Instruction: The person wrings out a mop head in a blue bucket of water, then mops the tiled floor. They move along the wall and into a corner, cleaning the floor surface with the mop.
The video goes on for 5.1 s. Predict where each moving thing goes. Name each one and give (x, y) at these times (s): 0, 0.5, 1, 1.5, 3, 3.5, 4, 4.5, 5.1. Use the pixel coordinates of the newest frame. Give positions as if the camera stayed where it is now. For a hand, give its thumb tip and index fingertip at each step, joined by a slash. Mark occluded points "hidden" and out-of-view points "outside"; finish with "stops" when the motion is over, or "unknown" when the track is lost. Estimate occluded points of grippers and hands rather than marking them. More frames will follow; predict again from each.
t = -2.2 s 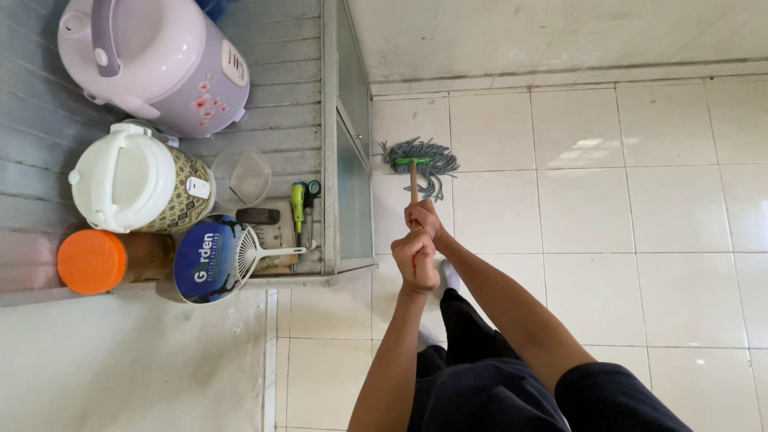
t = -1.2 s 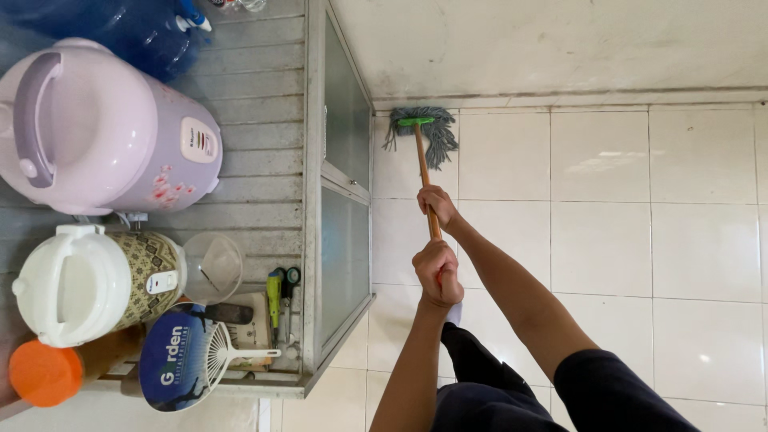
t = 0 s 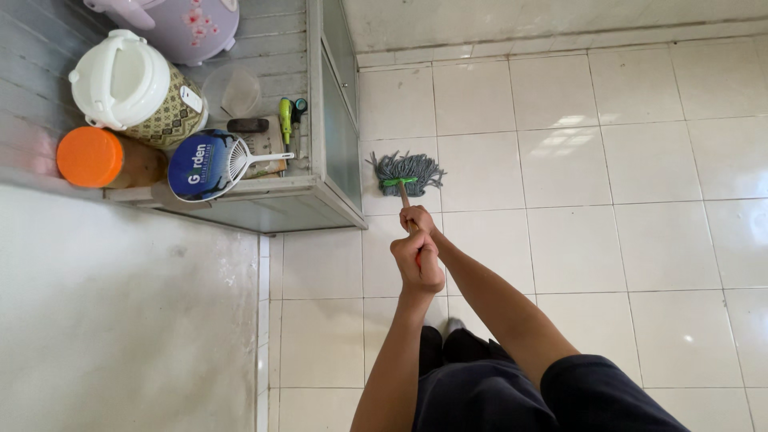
string mop with wooden handle: (402, 184) (415, 228) (397, 198) (368, 128) (394, 168) (380, 122) (396, 210) (407, 285) (386, 210)
left hand: (425, 247)/(428, 256) (453, 314)/(453, 323) (430, 289)/(424, 294) (391, 220)/(385, 224) (404, 261)/(403, 268) (397, 224)/(392, 228) (418, 280)/(418, 288) (441, 340)/(442, 353) (405, 311)/(401, 314)
right hand: (402, 221)/(408, 226) (415, 260)/(426, 263) (400, 241)/(407, 244) (389, 188)/(389, 199) (395, 219)/(397, 228) (394, 188)/(394, 198) (403, 236)/(405, 244) (417, 292)/(428, 299) (393, 244)/(398, 250)

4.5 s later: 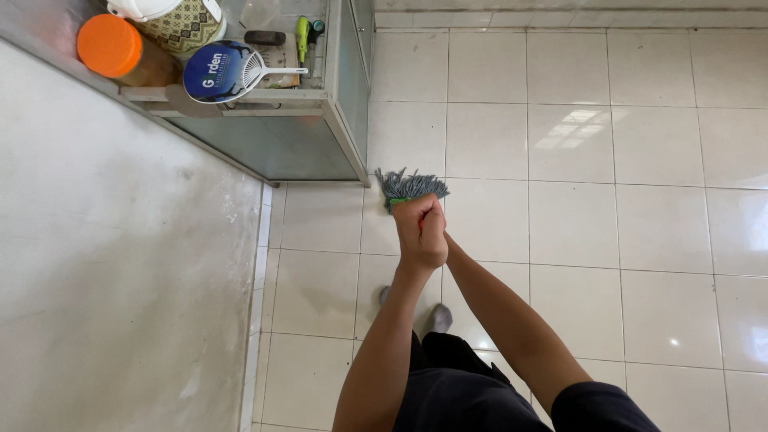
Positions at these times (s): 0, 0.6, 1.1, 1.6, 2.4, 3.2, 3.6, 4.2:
string mop with wooden handle: (406, 192) (391, 128) (385, 76) (416, 143) (471, 155) (462, 58) (483, 80) (545, 136)
left hand: (434, 213)/(433, 228) (401, 197)/(398, 201) (388, 178)/(383, 179) (415, 172)/(414, 185) (505, 190)/(499, 204) (481, 133)/(476, 138) (516, 145)/(513, 152) (578, 131)/(577, 151)
right hand: (414, 219)/(424, 227) (394, 177)/(399, 183) (394, 150)/(391, 158) (405, 183)/(409, 186) (444, 193)/(452, 194) (453, 129)/(453, 139) (473, 141)/(469, 148) (495, 169)/(499, 174)

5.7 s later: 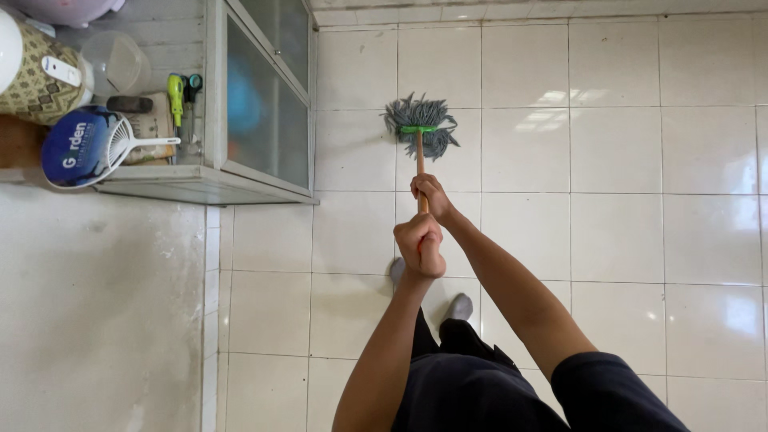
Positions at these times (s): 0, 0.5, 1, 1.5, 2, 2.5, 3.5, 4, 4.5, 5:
string mop with wooden handle: (419, 134) (462, 223) (456, 151) (451, 85) (474, 153) (518, 234) (515, 89) (533, 132) (584, 219) (595, 201)
left hand: (430, 236)/(430, 243) (458, 271)/(462, 289) (472, 246)/(468, 255) (457, 221)/(454, 225) (482, 244)/(484, 253) (542, 294)/(545, 313) (540, 229)/(535, 232) (573, 244)/(570, 249) (658, 288)/(652, 300) (701, 290)/(674, 301)
right hand: (420, 182)/(417, 194) (426, 231)/(425, 227) (435, 195)/(434, 193) (443, 163)/(440, 173) (457, 186)/(457, 202) (466, 248)/(471, 236) (496, 166)/(491, 175) (509, 179)/(505, 191) (525, 236)/(528, 224) (543, 222)/(547, 224)

